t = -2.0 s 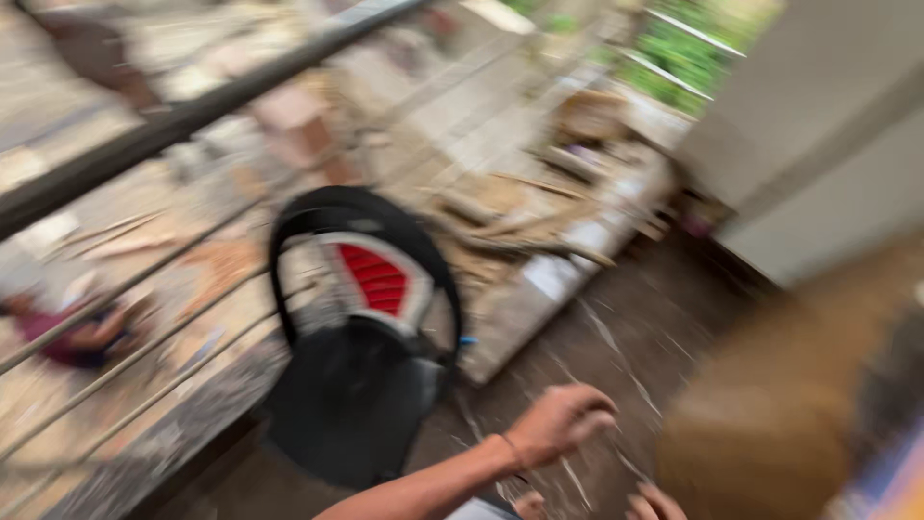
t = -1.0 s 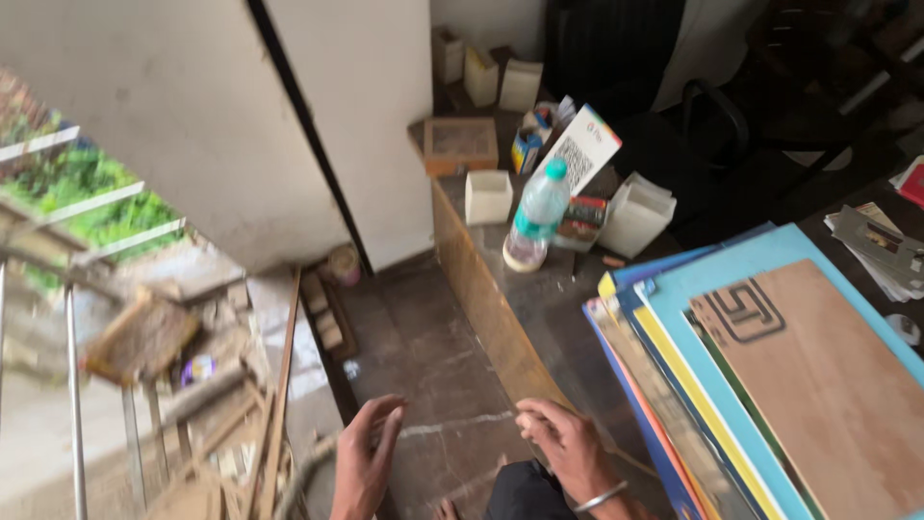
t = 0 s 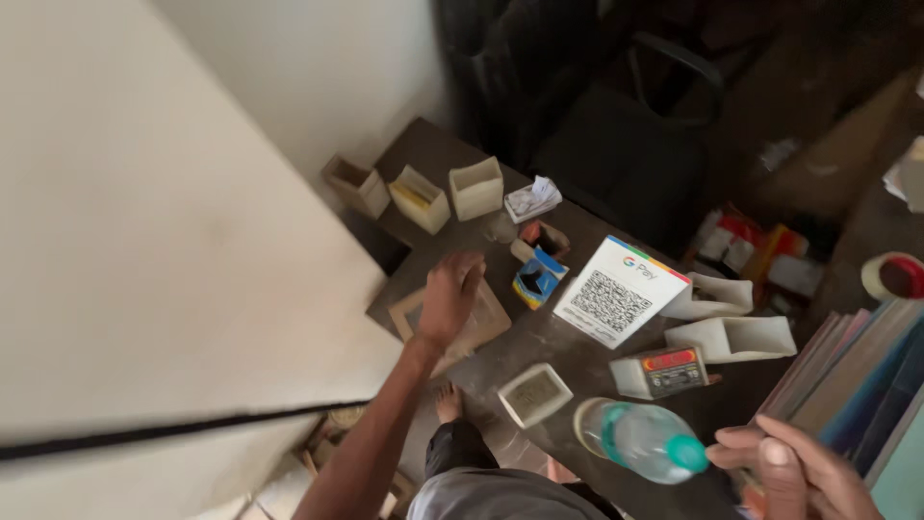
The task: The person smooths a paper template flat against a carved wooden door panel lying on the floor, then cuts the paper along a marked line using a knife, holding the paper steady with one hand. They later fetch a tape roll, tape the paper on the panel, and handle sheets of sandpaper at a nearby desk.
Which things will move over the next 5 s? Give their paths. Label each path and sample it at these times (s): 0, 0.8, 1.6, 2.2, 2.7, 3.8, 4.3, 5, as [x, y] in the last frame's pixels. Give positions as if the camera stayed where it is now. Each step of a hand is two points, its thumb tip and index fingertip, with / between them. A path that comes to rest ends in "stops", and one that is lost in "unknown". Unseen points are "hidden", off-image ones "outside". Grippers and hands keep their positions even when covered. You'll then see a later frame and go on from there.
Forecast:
black office chair: [599, 130] [599, 130] [591, 139] [603, 119] [613, 105] [614, 86] stops
wooden desk drawer: hidden hidden [567, 223] [567, 223] [567, 223] [584, 210] [588, 193] [587, 207]
right hand: [772, 443]/[764, 417] [738, 202]/[731, 188] [606, 245]/[600, 230] [629, 232]/[636, 215] [656, 212]/[659, 184] [620, 191]/[623, 198] [618, 194]/[625, 197] [614, 198]/[620, 198]

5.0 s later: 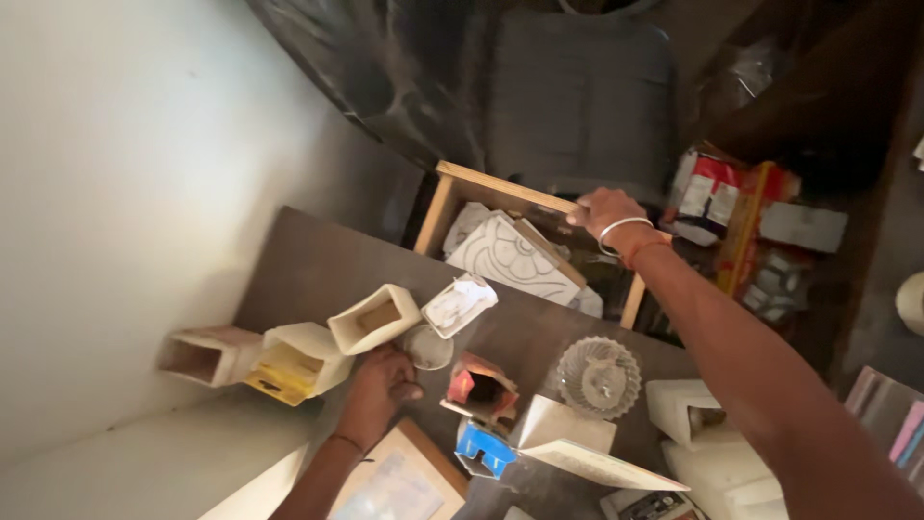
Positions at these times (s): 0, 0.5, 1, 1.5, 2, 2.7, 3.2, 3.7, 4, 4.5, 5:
white paper template with floral drawing: [514, 260] [514, 260] [530, 274] [536, 288] [541, 288] [539, 293] [539, 288] [533, 278] [533, 267] [523, 246] [521, 231]
folded blue-grey carbon paper: hidden hidden hidden hidden hidden hidden hidden hidden hidden [602, 261] [597, 236]
crumpled blue carbon paper ball: hidden hidden hidden hidden hidden hidden hidden [618, 285] [624, 278] [669, 280] [610, 285]
left hand: [416, 393]/[406, 381] [419, 392]/[425, 391] [515, 250]/[523, 252] [521, 272]/[538, 259] [524, 284]/[541, 268] [516, 294]/[549, 268] [526, 277]/[534, 272] [535, 272]/[543, 257] [535, 256]/[543, 246] [535, 221]/[550, 214] [529, 207]/[520, 201]
right hand: [568, 216]/[576, 208] [570, 215]/[575, 211] [572, 220]/[580, 214] [581, 222]/[585, 214] [583, 224]/[590, 217] [614, 311]/[600, 301] [604, 306]/[600, 306] [635, 277]/[631, 277] [643, 270]/[635, 274] [665, 247]/[656, 269] [599, 263]/[595, 251]

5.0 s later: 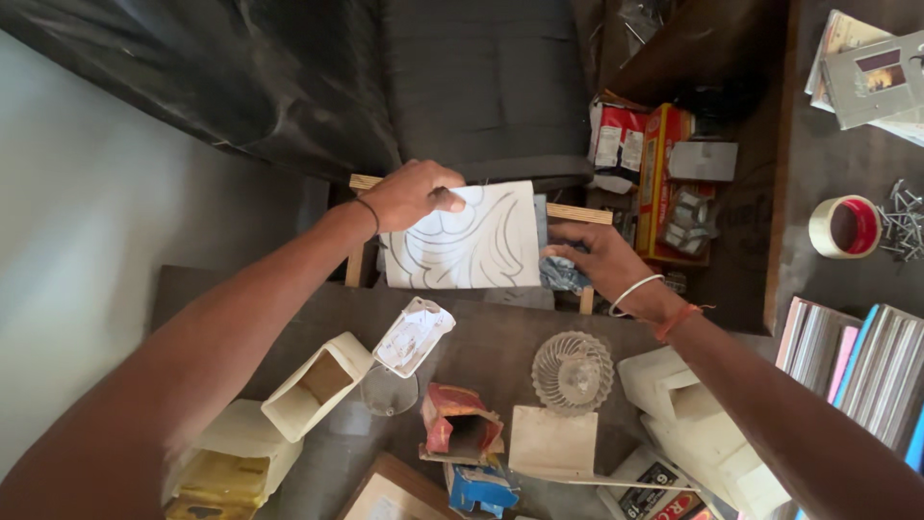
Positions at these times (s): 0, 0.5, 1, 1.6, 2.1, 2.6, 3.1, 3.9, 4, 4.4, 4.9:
white paper template with floral drawing: [462, 237] [468, 239] [446, 238] [447, 244] [481, 266] [472, 293] [472, 293] hidden hidden hidden hidden
folded blue-grey carbon paper: [540, 224] [549, 235] [566, 243] [643, 225] [650, 220] [627, 225] [734, 321] outside outside outside outside
crumpled blue carbon paper ball: [563, 273] [573, 279] [634, 285] [764, 263] [778, 270] [757, 283] [829, 376] outside outside outside outside
left hand: [463, 205]/[451, 199] [474, 195]/[442, 206] [446, 200]/[438, 200] [440, 202]/[449, 198] [479, 240]/[496, 227] [490, 274]/[522, 166] [610, 305]/[658, 288] outside outside outside outside
right hand: [548, 254]/[540, 239] [563, 256]/[555, 254] [626, 267]/[609, 271] [751, 251]/[731, 255] [767, 255]/[750, 253] [751, 262]/[730, 259] [814, 355]/[783, 338] outside outside outside outside

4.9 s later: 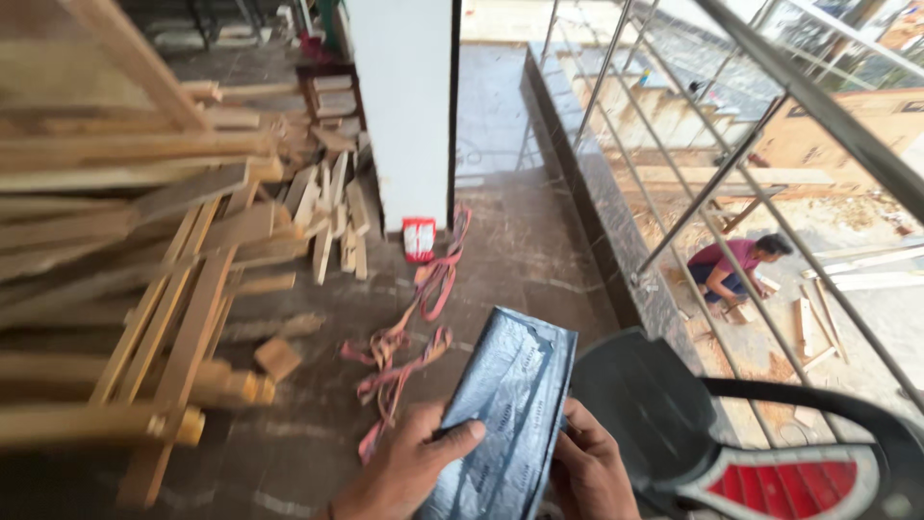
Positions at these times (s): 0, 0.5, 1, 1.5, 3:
folded blue-grey carbon paper: [501, 419] [494, 257] [539, 144] [541, 43] outside
crumpled blue carbon paper ball: [558, 391] [538, 257] [573, 172] [572, 92] outside
left hand: [481, 430]/[489, 418] [480, 269]/[480, 257] [528, 146]/[529, 152] [531, 40]/[531, 51] outside
right hand: [548, 424]/[537, 404] [541, 259]/[531, 250] [574, 175]/[569, 167] [578, 91]/[574, 88] outside

